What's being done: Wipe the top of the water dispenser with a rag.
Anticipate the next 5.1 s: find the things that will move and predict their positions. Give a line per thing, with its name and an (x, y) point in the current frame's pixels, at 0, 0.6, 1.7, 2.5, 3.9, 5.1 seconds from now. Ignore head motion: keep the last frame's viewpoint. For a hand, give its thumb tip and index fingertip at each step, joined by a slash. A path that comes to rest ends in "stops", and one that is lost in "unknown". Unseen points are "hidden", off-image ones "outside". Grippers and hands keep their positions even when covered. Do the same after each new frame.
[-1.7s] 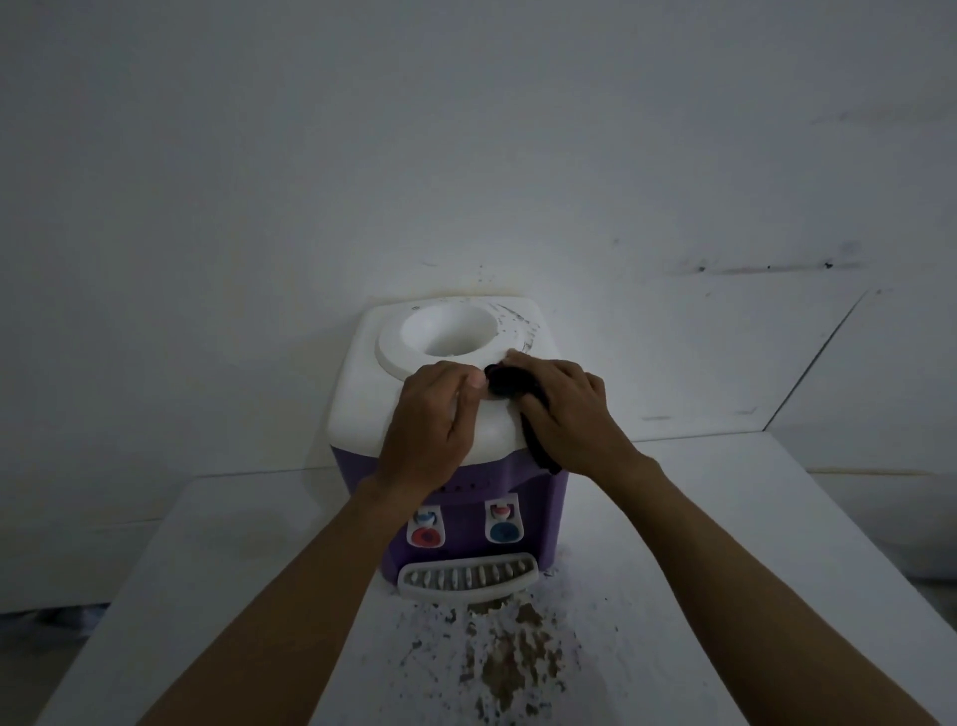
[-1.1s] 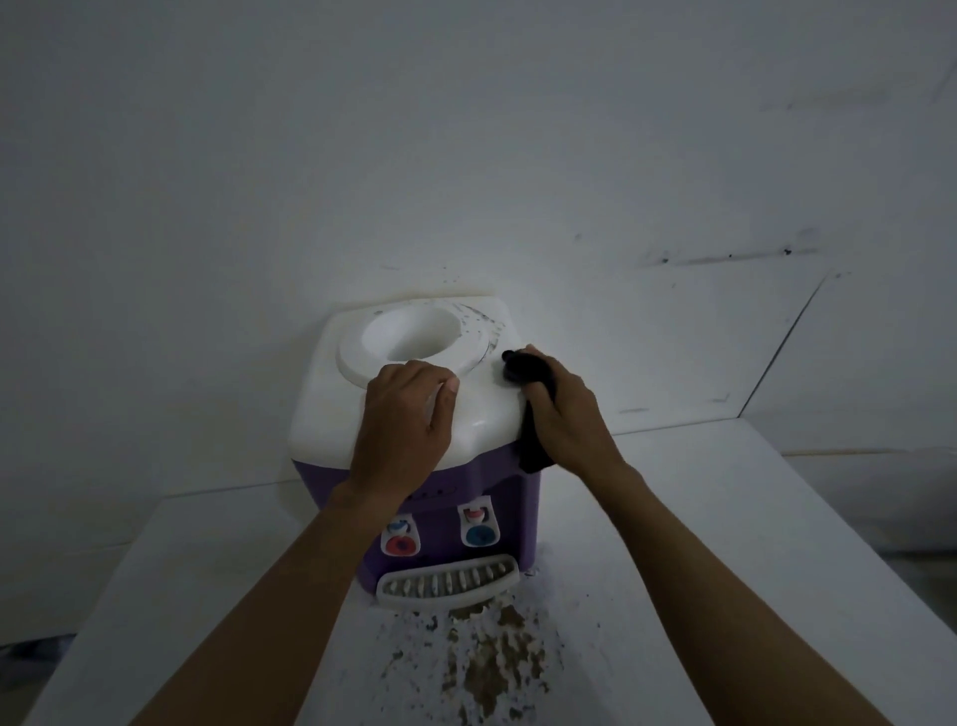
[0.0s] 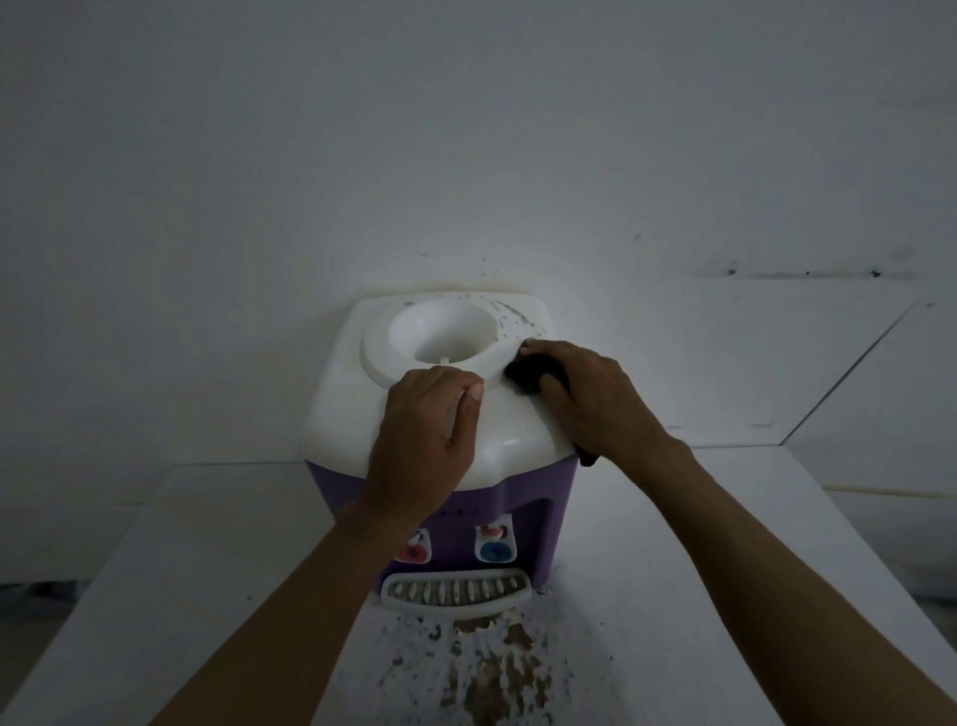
dark rag: (538, 380) (533, 389) (492, 358) (526, 351) (523, 311) (492, 315)
left hand: (470, 384)/(474, 390) (469, 378)/(473, 382) (453, 360)/(462, 379) (474, 363)/(475, 371) (480, 365)/(480, 369) (441, 373)/(441, 368)
right hand: (543, 370)/(522, 346) (541, 399)/(532, 360) (496, 367)/(480, 331) (535, 357)/(507, 329) (521, 305)/(503, 302) (505, 316)/(473, 300)

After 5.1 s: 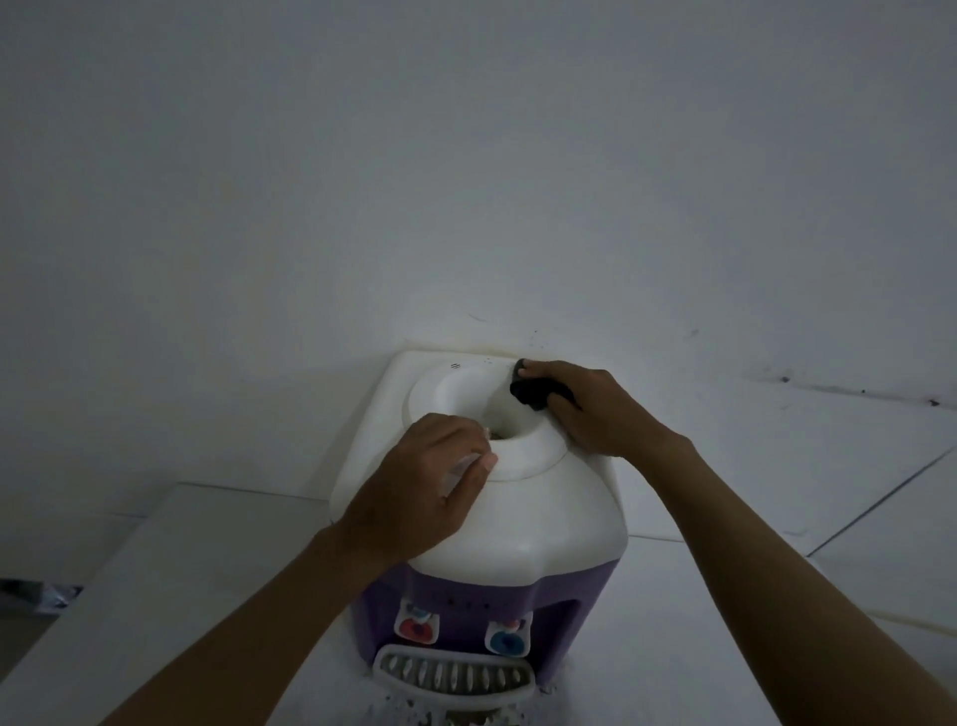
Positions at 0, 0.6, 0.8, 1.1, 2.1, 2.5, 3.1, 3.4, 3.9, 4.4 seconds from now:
dark rag: (541, 391) (521, 370) (510, 376) (500, 354) (537, 355) (594, 392) (504, 355) (537, 361) (483, 348) (466, 348)
left hand: (492, 453)/(490, 445) (485, 442)/(482, 434) (486, 439)/(482, 431) (486, 439)/(482, 430) (482, 436)/(479, 432) (484, 433)/(480, 435) (490, 441)/(486, 439) (486, 437)/(484, 437) stops
right hand: (555, 394)/(523, 373) (532, 374)/(505, 359) (522, 375)/(494, 361) (499, 363)/(485, 352) (523, 349)/(526, 349) (580, 383)/(580, 387) (507, 364)/(489, 358) (532, 354)/(514, 351) (473, 352)/(466, 350) (464, 352)/(452, 350)

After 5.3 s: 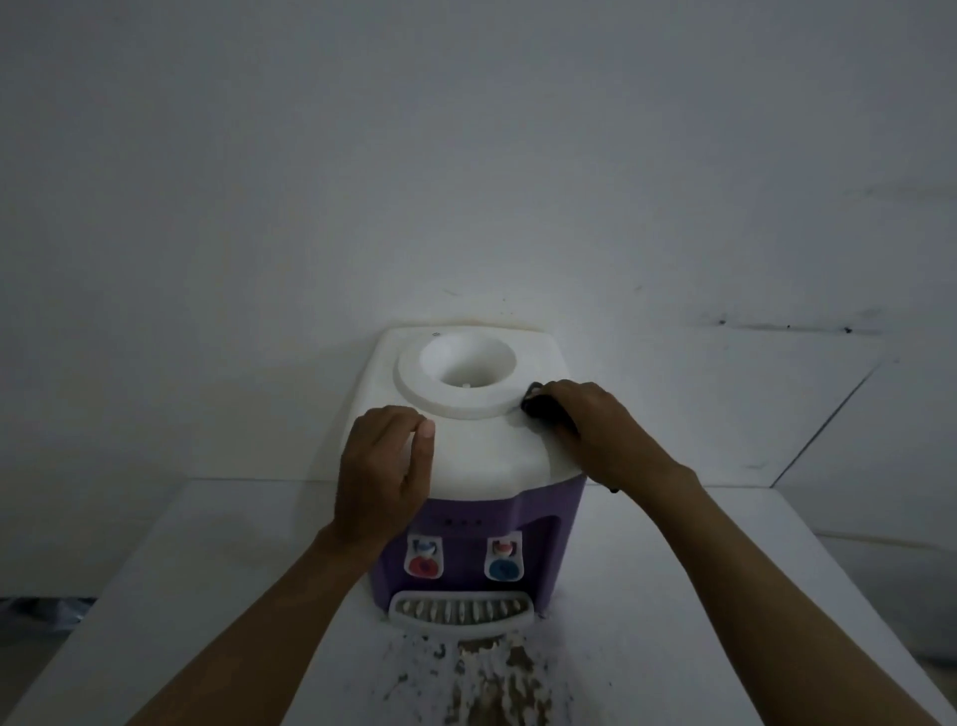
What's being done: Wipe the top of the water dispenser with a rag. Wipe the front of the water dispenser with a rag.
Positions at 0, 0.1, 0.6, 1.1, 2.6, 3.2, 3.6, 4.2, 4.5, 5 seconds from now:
dark rag: (549, 410) (531, 424) (444, 439) (444, 457) (583, 475) (565, 536) (561, 503) (556, 498) (505, 518) (586, 479)
left hand: (422, 418)/(419, 431) (412, 435)/(412, 445) (342, 462)/(360, 450) (336, 475)/(348, 439) (454, 529)/(452, 473) (457, 529)/(455, 477) (455, 529)/(454, 478) (453, 537)/(453, 477) (447, 535)/(451, 475) (444, 545)/(449, 475)
right hand: (547, 413)/(527, 405) (534, 431)/(511, 419) (406, 443)/(389, 429) (406, 502)/(373, 493) (582, 481)/(578, 450) (559, 549)/(562, 510) (542, 513)/(537, 488) (545, 511)/(546, 473) (476, 529)/(470, 496) (585, 482)/(595, 450)

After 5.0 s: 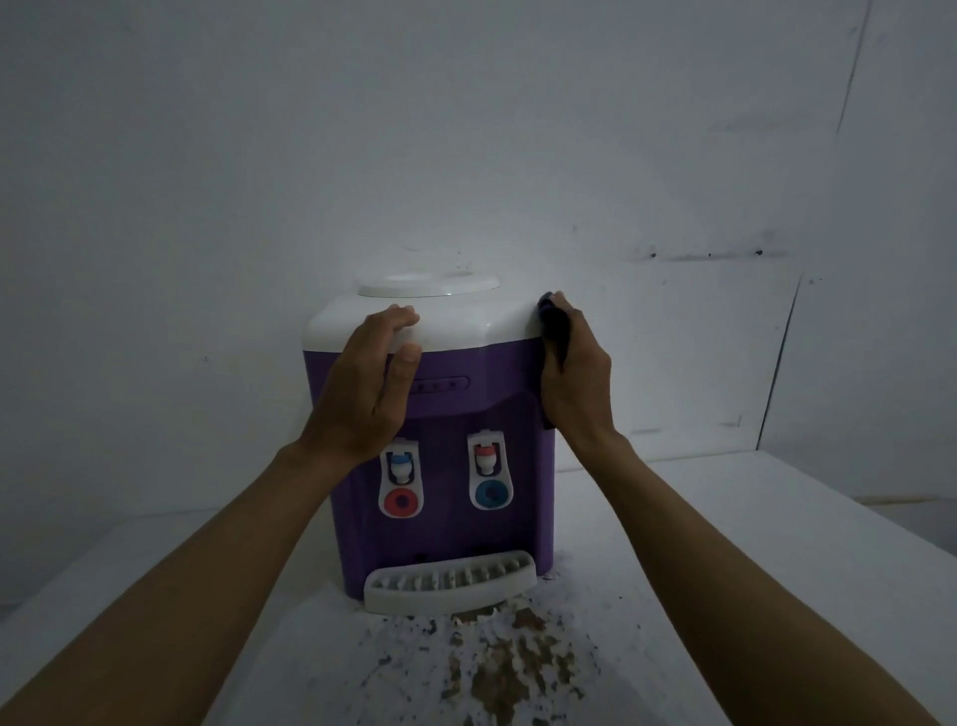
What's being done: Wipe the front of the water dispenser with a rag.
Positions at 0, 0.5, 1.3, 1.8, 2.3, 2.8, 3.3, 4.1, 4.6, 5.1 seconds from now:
dark rag: (553, 332) (469, 355) (493, 395) (511, 416) (509, 419) (493, 365) (438, 408) (425, 416) (382, 433) (382, 408)
left hand: (413, 337)/(416, 316) (379, 349)/(383, 321) (373, 374)/(377, 348) (366, 395)/(369, 370) (360, 392)/(364, 368) (355, 395)/(360, 369) (342, 393)/(349, 371) (345, 408)/(344, 388) (350, 394)/(362, 373) (397, 418)/(372, 390)
right hand: (553, 334)/(555, 300) (434, 377)/(413, 337) (467, 420)/(448, 375) (483, 444)/(475, 398) (477, 440)/(461, 398) (471, 375)/(465, 334) (396, 436)/(364, 401) (393, 439)/(375, 399) (398, 407)/(396, 363) (398, 382)/(407, 361)

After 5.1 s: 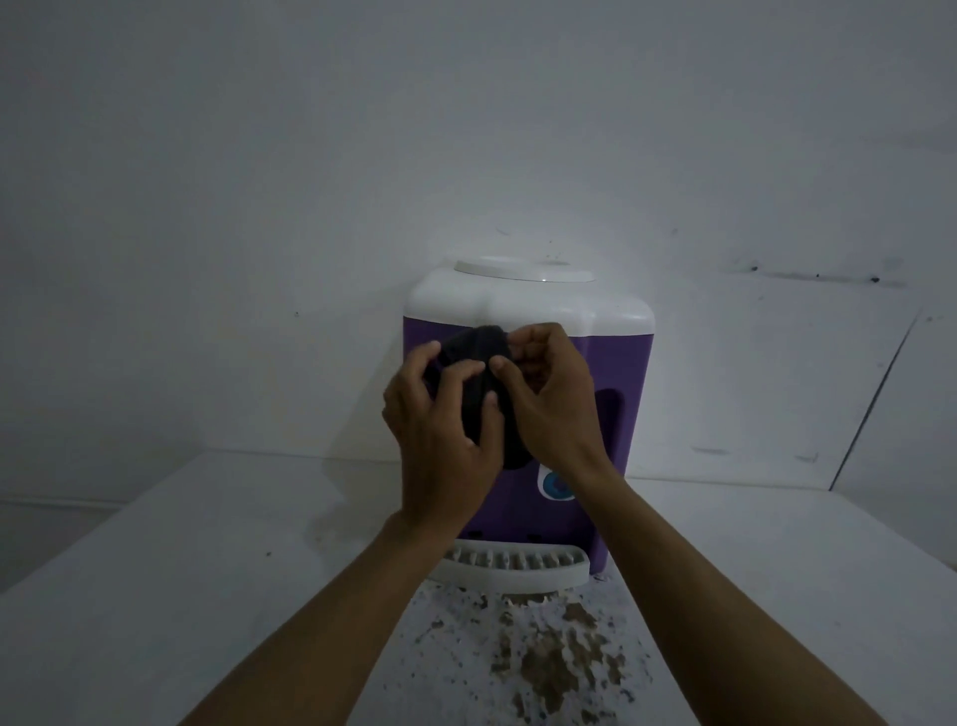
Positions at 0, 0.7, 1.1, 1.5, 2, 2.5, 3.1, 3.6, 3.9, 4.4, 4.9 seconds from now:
dark rag: (480, 382) (471, 334) (440, 340) (460, 323) (387, 332) (450, 348) (440, 332) (396, 366) (404, 334) (396, 445) (397, 406)
left hand: (492, 394)/(472, 363) (490, 375)/(491, 323) (459, 368)/(457, 329) (473, 351)/(471, 307) (399, 355)/(393, 314) (479, 378)/(471, 339) (461, 358)/(453, 316) (417, 379)/(403, 344) (412, 353)/(401, 317) (412, 466)/(400, 426) (416, 441)/(433, 402)
right hand: (499, 359)/(510, 341) (540, 346)/(547, 312) (537, 355)/(549, 306) (536, 352)/(547, 304) (532, 352)/(546, 307) (532, 353)/(545, 308) (532, 353)/(546, 306) (523, 356)/(547, 308) (527, 354)/(547, 307) (507, 383)/(515, 334) (512, 382)/(514, 337)

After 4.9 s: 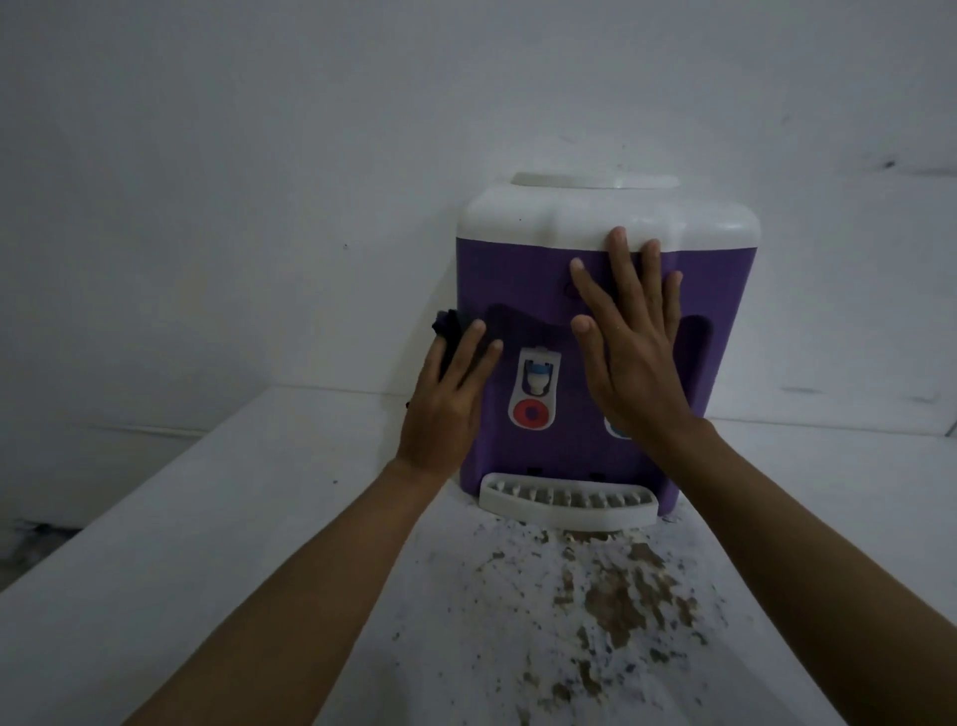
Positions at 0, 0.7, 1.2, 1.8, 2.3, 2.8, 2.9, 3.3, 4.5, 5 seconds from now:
dark rag: (452, 340) (446, 449) (448, 391) (446, 481) (488, 500) (467, 308) (478, 333) (481, 225) (547, 373) (553, 348)
left hand: (472, 376)/(489, 334) (458, 485)/(484, 457) (465, 417)/(486, 400) (465, 489)/(478, 465) (447, 463)/(461, 450) (471, 317)/(457, 286) (487, 350)/(473, 314) (496, 234)/(476, 199) (536, 370)/(526, 333) (534, 340)/(546, 315)
right hand: (581, 309)/(583, 256) (583, 315)/(581, 264) (580, 313)/(580, 263) (583, 313)/(581, 261) (581, 310)/(580, 261) (581, 311)/(579, 262) (579, 313)/(581, 262) (581, 316)/(581, 263) (574, 366)/(568, 337) (554, 354)/(560, 310)

